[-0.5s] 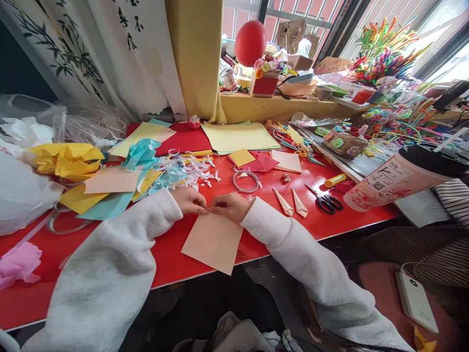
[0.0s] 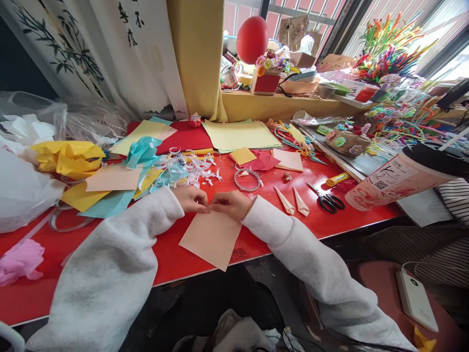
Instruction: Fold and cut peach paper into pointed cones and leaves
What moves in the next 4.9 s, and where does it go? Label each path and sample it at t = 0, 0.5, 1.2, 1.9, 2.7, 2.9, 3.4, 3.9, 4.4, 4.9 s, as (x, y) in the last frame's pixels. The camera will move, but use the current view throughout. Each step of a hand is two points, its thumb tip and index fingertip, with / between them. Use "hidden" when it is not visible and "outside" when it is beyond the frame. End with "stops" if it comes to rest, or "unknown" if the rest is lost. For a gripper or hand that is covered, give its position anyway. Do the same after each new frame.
peach paper sheet: (211, 238) (211, 234) (211, 230) (211, 228) (211, 226) (210, 225) (211, 222) (211, 218) (210, 214) (211, 213)
left hand: (211, 212)/(204, 211) (212, 210)/(204, 208) (212, 208)/(203, 208) (211, 206)/(206, 208) (213, 205)/(208, 205) (213, 206)/(206, 204) (213, 204)/(208, 204) (214, 201)/(207, 203) stops
right hand: (210, 208)/(211, 209) (211, 206)/(212, 207) (212, 205)/(212, 204) (213, 204)/(213, 203) (215, 202)/(214, 201) (215, 203)/(214, 203) (216, 201)/(215, 201) stops

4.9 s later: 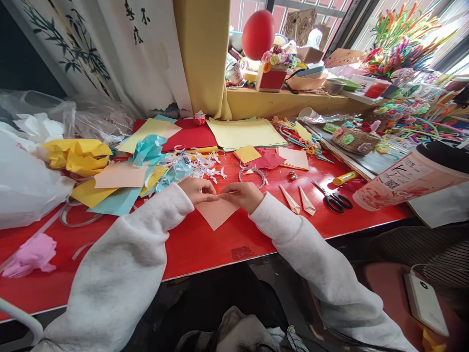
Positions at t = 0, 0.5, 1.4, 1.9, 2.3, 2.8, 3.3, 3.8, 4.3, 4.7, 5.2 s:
peach paper sheet: (216, 210) (217, 208) (215, 206) (217, 204) (217, 203) (217, 200) (218, 199) (217, 198) (219, 194) (220, 193) (358, 153)
left hand: (221, 198)/(213, 197) (220, 196)/(214, 198) (218, 198)/(214, 198) (221, 198)/(213, 199) (218, 197)/(212, 198) (218, 195)/(216, 196) (219, 196)/(214, 196) (217, 194)/(215, 196) (219, 191)/(217, 193) (219, 189)/(219, 192) (237, 182)/(236, 178)
right hand: (222, 195)/(221, 197) (222, 194)/(222, 195) (221, 196)/(221, 196) (222, 195)/(221, 195) (223, 195)/(223, 196) (223, 196)/(224, 196) (223, 195)/(222, 195) (223, 194)/(221, 195) (223, 192)/(222, 194) (223, 191)/(221, 191) (358, 170)/(347, 171)

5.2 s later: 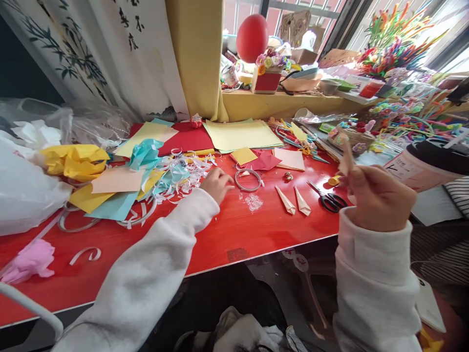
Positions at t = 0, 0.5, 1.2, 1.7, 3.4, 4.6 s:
peach paper sheet: (347, 156) (249, 145) (245, 130) (241, 133) (227, 147) (228, 147)
left hand: (233, 185)/(232, 181) (245, 178)/(244, 178) (236, 168)/(237, 166) (234, 167)/(234, 170) (219, 154)/(216, 145) (213, 148)/(211, 149)
right hand: (347, 172)/(337, 174) (257, 153)/(252, 155) (248, 144)/(242, 148) (244, 147)/(238, 150) (231, 158)/(228, 161) (232, 158)/(228, 163)

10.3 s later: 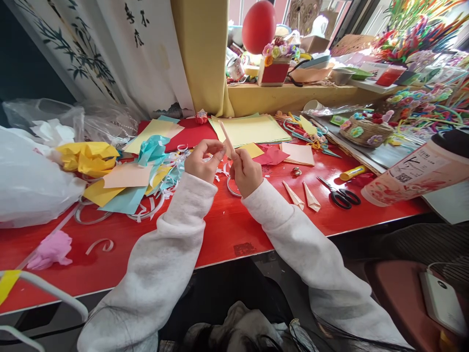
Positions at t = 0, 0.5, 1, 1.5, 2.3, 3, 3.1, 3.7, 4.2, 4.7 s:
peach paper sheet: (227, 144) (225, 144) (221, 154) (217, 171) (219, 178) (219, 183) stops
left hand: (227, 150)/(223, 147) (225, 146)/(222, 148) (216, 145)/(216, 130) (215, 169)/(213, 164) (218, 174)/(216, 168) (220, 170)/(216, 167) (221, 171)/(218, 166) (224, 176)/(218, 171) (220, 172)/(218, 173) (221, 172)/(215, 172)
right hand: (234, 155)/(230, 158) (232, 156)/(229, 160) (228, 158)/(227, 166) (221, 169)/(224, 167) (222, 170)/(225, 171) (222, 172)/(226, 168) (222, 170)/(225, 171) stops

